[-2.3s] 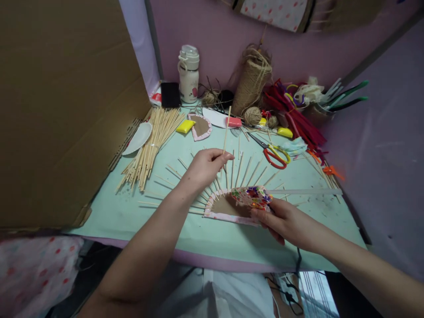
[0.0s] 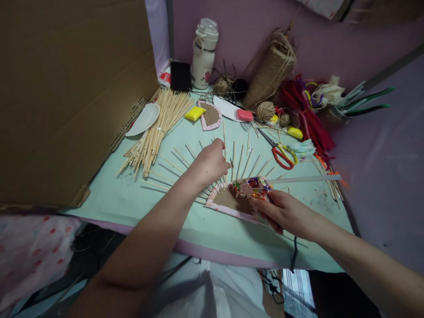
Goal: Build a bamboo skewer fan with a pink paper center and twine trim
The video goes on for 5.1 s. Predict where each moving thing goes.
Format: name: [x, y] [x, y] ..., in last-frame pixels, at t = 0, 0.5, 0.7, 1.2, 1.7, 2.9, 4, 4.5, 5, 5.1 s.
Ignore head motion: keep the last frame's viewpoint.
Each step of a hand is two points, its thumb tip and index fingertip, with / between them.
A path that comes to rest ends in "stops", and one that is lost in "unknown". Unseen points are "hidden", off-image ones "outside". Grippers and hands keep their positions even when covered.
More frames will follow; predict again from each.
floral patterned hot glue gun: [252, 188] [251, 187] [250, 186] [249, 191] [270, 191] hidden hidden [347, 193] stops
bamboo skewer: [224, 150] [225, 153] [224, 153] [224, 153] [226, 149] [237, 160] [238, 157] [235, 168] stops
left hand: [226, 165]/[226, 151] [226, 168]/[225, 153] [226, 167]/[226, 153] [227, 166]/[226, 153] [229, 163]/[227, 149] [230, 165]/[231, 150] [236, 163]/[234, 151] [241, 221]/[245, 213] stops
right hand: [249, 199]/[264, 211] [248, 197]/[264, 213] [247, 197]/[264, 213] [250, 202]/[267, 218] [261, 204]/[279, 224] unknown

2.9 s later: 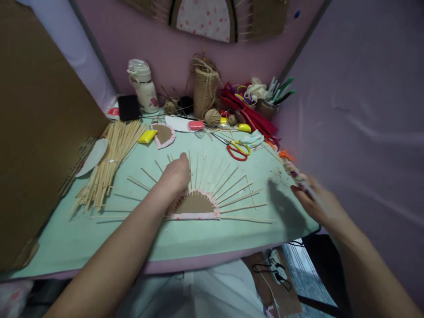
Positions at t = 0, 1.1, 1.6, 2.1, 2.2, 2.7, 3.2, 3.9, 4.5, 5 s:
left hand: [187, 176]/[186, 161] [187, 172]/[183, 162] [200, 224]/[204, 215] stops

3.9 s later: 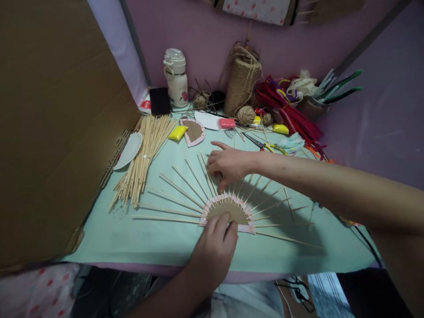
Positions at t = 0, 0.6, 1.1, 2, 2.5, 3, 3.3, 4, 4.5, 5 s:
right hand: [219, 189]/[220, 179] [220, 190]/[223, 179] [218, 189]/[219, 179] [215, 170]/[214, 172] [209, 173]/[213, 176] [205, 153]/[200, 151] [202, 153]/[192, 154] [210, 151]/[207, 154] [210, 164]/[204, 157] [210, 170]/[208, 162]

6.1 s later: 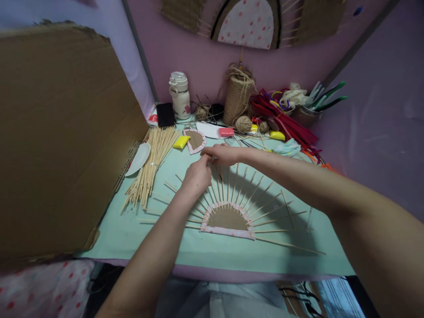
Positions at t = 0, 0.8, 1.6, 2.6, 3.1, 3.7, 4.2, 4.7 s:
floral patterned hot glue gun: hidden [335, 202] [380, 198] [235, 211] [229, 210] stops
left hand: [206, 168]/[211, 163] [207, 169]/[211, 168] [213, 175]/[212, 169] [211, 178]/[213, 172] [209, 179]/[212, 176] stops
right hand: [214, 163]/[203, 159] [322, 186]/[317, 180] [373, 210]/[366, 208] [234, 220]/[247, 232] [229, 219]/[246, 234] [229, 220]/[246, 234] stops

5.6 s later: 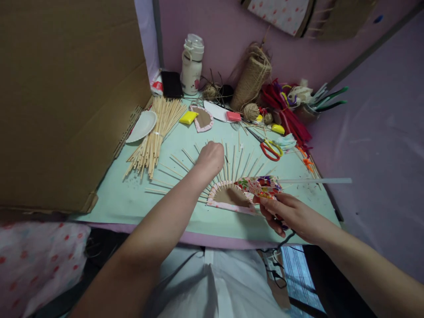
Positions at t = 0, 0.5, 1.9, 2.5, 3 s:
floral patterned hot glue gun: [261, 186] [339, 187] [347, 176] stops
bamboo skewer: [219, 165] [217, 161] [221, 163] [223, 161] [232, 159]
left hand: [216, 157]/[218, 157] [220, 154]/[218, 149] [220, 156]/[216, 154] [222, 150]/[219, 149] [219, 171]/[223, 169]
right hand: [259, 197]/[269, 218] [326, 191]/[324, 190] [229, 211]/[225, 200] [230, 209]/[225, 199] [233, 212]/[230, 201]

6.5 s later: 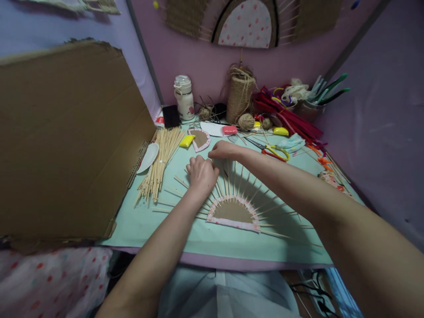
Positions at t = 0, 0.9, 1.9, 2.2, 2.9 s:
left hand: [213, 167]/[212, 168] [242, 241]/[244, 226] stops
right hand: [209, 156]/[213, 156] [215, 171]/[214, 158] stops

